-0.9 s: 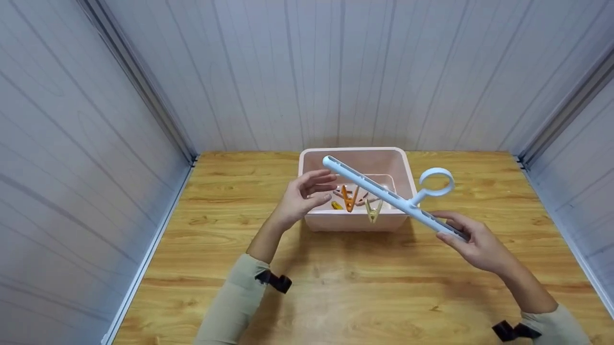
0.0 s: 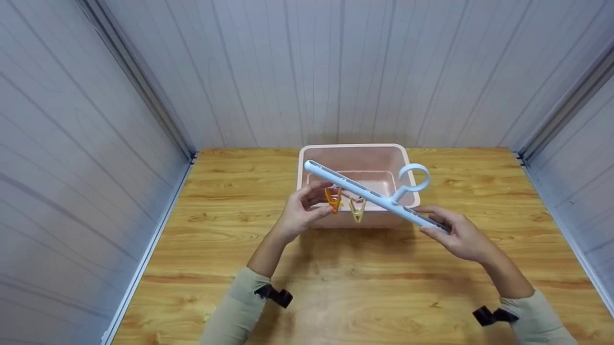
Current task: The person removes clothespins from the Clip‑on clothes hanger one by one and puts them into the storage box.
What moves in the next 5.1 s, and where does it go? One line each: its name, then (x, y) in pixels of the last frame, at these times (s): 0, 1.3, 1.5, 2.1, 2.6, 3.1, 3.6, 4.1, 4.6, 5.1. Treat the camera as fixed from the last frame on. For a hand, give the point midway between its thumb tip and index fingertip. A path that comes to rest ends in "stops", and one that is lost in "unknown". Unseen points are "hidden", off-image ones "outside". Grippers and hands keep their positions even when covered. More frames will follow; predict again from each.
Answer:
light blue clip-on hanger: (386, 202) (379, 205) (379, 206) (381, 208) (385, 208) (386, 209) (384, 213) (381, 215) (380, 215) (374, 212)
orange clothespin: (334, 200) (326, 202) (325, 202) (325, 203) (330, 210) (331, 210) (325, 213) (320, 211) (321, 211) (323, 201)
cream clothespin: (358, 212) (352, 217) (352, 218) (354, 219) (357, 218) (357, 220) (356, 224) (354, 229) (353, 230) (346, 221)
left hand: (330, 194) (330, 201) (330, 200) (329, 201) (329, 203) (330, 202) (326, 205) (320, 209) (321, 212) (324, 202)
right hand: (413, 219) (407, 221) (407, 221) (409, 221) (412, 221) (414, 222) (413, 225) (412, 228) (410, 229) (401, 230)

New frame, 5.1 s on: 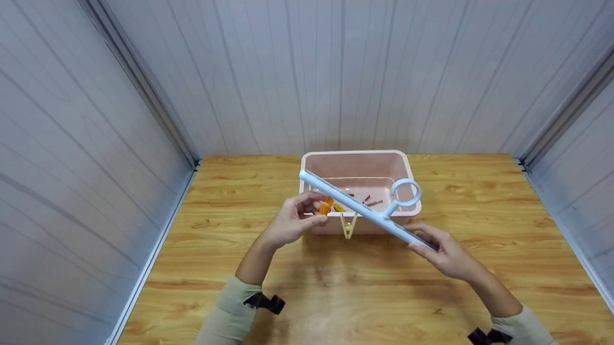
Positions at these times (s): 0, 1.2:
right hand: (403, 236) (391, 241)

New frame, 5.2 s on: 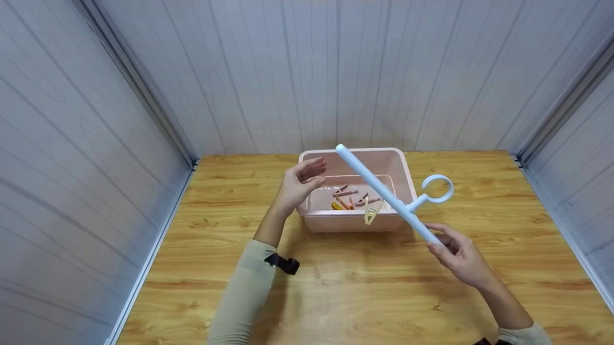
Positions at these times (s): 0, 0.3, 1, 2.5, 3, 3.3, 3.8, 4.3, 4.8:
light blue clip-on hanger: hidden (397, 204) (386, 202) (371, 202) (367, 203) (367, 203) (367, 207) stops
cream clothespin: hidden (368, 211) (358, 210) (343, 211) (342, 212) (342, 212) (341, 215) (340, 219) (337, 218)

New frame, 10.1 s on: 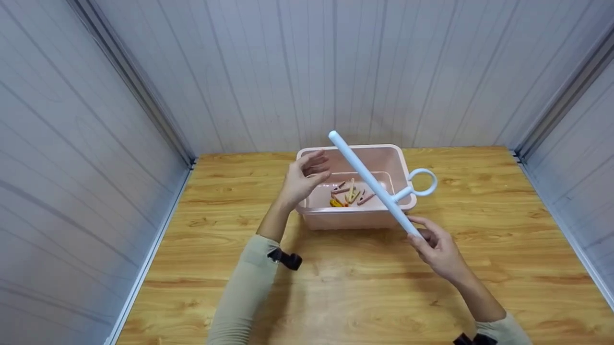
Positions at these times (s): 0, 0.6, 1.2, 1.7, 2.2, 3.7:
light blue clip-on hanger: hidden (381, 211) (370, 227) (354, 243) (345, 263) (346, 274)

